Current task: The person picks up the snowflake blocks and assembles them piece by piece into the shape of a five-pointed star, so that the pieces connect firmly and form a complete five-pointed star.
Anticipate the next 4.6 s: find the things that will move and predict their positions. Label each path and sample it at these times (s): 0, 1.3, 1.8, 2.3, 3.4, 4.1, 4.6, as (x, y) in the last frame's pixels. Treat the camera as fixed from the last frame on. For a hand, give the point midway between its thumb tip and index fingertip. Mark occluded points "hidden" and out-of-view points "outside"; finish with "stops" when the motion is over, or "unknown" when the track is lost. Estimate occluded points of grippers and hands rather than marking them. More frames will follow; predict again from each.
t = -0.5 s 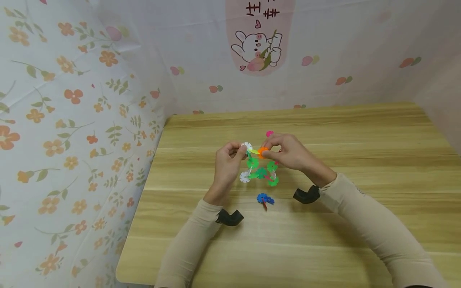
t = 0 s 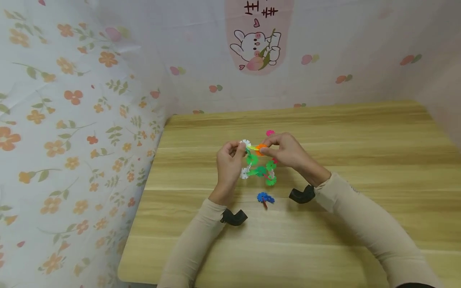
multicolored snowflake block assembly: (259, 165) (246, 157) (247, 157) (254, 159) (259, 158) (263, 164) (257, 164)
orange snowflake block: (261, 150) (245, 144) (245, 144) (254, 147) (259, 147) (254, 156) (243, 158)
blue and red snowflake block cluster: (265, 199) (264, 199) (272, 185) (280, 134) (272, 135) (259, 144) (250, 146)
left hand: (247, 144) (243, 144) (243, 145) (252, 147) (259, 149) (261, 150) (255, 151)
right hand: (264, 153) (265, 199) (273, 190) (283, 137) (273, 138) (260, 145) (277, 119)

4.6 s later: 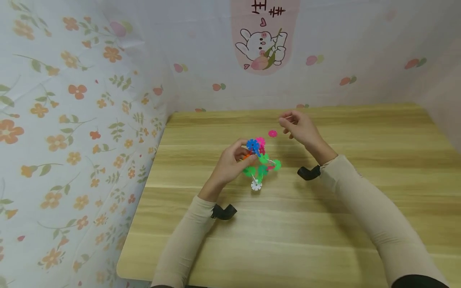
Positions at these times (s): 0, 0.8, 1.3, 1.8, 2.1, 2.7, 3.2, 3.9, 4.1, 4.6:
orange snowflake block: (246, 158) (247, 162) (249, 163) (253, 161) (254, 161) (257, 163) (258, 166) (254, 159) (255, 160) (251, 154)
pink snowflake block: (272, 134) (274, 136) (276, 141) (269, 157) (269, 157) (269, 157) (269, 160) (265, 154) stops
left hand: (258, 152) (252, 151) (254, 152) (258, 149) (258, 149) (259, 152) (261, 155) (256, 141) (256, 140) (262, 142)
right hand: (281, 120) (275, 136) (278, 140) (272, 156) (270, 156) (271, 157) (272, 160) (268, 154) stops

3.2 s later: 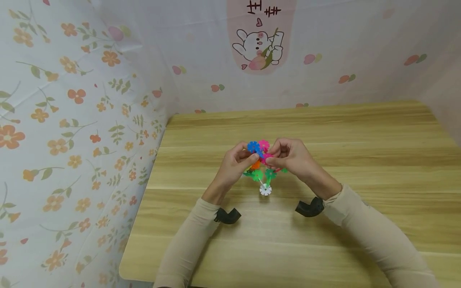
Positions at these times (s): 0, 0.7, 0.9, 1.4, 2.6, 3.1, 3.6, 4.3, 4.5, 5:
orange snowflake block: (256, 166) (252, 159) (253, 159) (249, 154) (245, 158) (241, 157) (240, 156) (244, 155) stops
blue and red snowflake block cluster: (255, 149) (250, 142) (250, 143) (252, 142) (249, 147) (243, 146) (241, 145) (245, 144) stops
pink snowflake block: (267, 159) (263, 154) (263, 153) (264, 151) (261, 157) (257, 153) (256, 151) (260, 150) stops
left hand: (259, 155) (253, 141) (254, 140) (259, 142) (257, 153) (252, 151) (251, 150) (255, 148) (257, 149) (262, 152)
right hand: (271, 159) (266, 153) (265, 153) (266, 152) (269, 146) (273, 147) (275, 147) (278, 148) stops

